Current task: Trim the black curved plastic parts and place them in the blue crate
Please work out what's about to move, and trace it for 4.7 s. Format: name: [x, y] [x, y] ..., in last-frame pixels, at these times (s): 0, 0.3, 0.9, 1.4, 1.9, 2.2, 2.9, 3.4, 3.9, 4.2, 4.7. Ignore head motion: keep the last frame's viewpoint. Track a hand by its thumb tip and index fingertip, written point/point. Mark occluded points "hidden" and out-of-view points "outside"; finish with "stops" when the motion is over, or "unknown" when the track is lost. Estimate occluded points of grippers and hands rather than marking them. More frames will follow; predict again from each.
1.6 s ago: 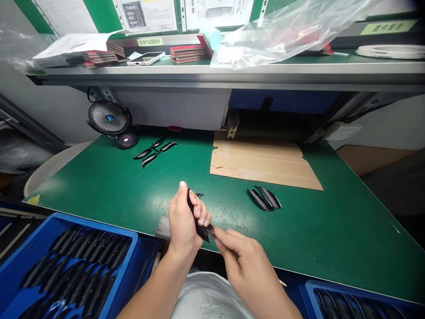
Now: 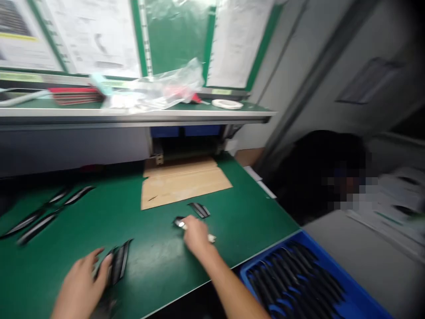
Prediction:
black curved plastic part: [113, 265] hidden hidden hidden hidden hidden hidden hidden [97, 269] stops
black curved plastic part: [181, 222] [150, 258] [114, 286] [104, 305] [110, 298] [115, 284] [104, 262] [138, 261] [189, 227] stops
black curved plastic part: [200, 210] [200, 210] [200, 210] [200, 210] [200, 210] [200, 210] [200, 210] [200, 210] [200, 210] [200, 209] [121, 280]
cream utility knife: [197, 231] [182, 267] [156, 302] [152, 312] [161, 305] [169, 299] [171, 290] [164, 278] [214, 226] [212, 214] [162, 286]
left hand: [120, 251]/[114, 249] [149, 238]/[144, 238] [74, 264]/[75, 298] [55, 290]/outside [64, 280]/outside [72, 264]/[72, 300] [79, 247]/[70, 266] [123, 236]/[115, 246] [151, 253]/[146, 246] [156, 242]/[151, 239] [86, 259]/[89, 287]
right hand: [191, 230]/[181, 224] [164, 276]/[152, 265] [142, 292]/[142, 262] [141, 297]/[140, 318] [151, 291]/[137, 288] [155, 290]/[144, 270] [154, 281]/[152, 286] [149, 267]/[149, 274] [208, 220]/[211, 218] [206, 214]/[206, 217] [152, 284]/[146, 264]

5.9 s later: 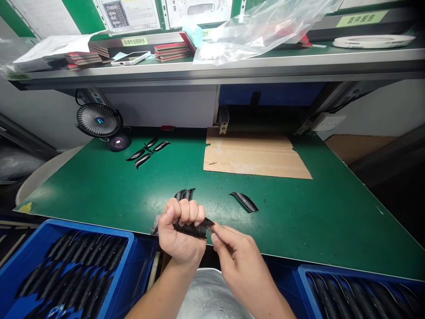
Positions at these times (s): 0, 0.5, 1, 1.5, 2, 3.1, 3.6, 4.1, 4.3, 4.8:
black curved plastic part: [180, 195] [180, 195] [180, 195] [174, 200] [166, 197] [155, 220] [152, 228] [164, 229] [158, 214] [161, 222]
black curved plastic part: [195, 228] [193, 218] [227, 210] [235, 201] stops
black curved plastic part: [189, 194] [189, 194] [189, 194] [189, 194] [178, 187] [158, 198] stops
cream utility knife: [231, 249] [239, 250] [247, 222] [276, 232] [263, 224] stops
left hand: [175, 205]/[176, 225] [173, 195]/[173, 214] [204, 211]/[201, 207] [171, 202]/[175, 195] [173, 194]/[179, 195] [138, 199]/[140, 201] [137, 203]/[140, 204] stops
right hand: [215, 235]/[207, 242] [223, 241]/[218, 219] [237, 217]/[236, 218] [267, 215]/[279, 207] [228, 218]/[230, 204] [178, 231]/[176, 217] [184, 237]/[167, 222] [182, 232]/[180, 218] [181, 230]/[180, 217] [179, 230]/[178, 216]

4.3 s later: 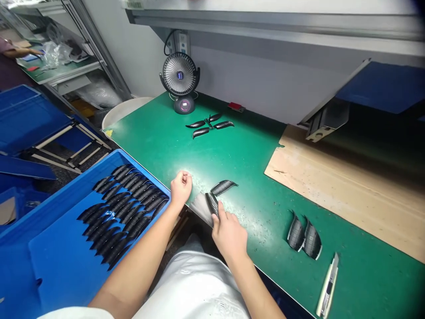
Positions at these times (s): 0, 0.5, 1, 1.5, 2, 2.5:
black curved plastic part: [212, 205] [214, 215] [214, 226] [202, 200] [213, 219] [210, 216]
right hand: [220, 227]/[223, 213] [217, 226]/[221, 211] [217, 228]/[217, 210] [217, 231]/[212, 210] [217, 224]/[219, 208] [214, 223]/[216, 207]

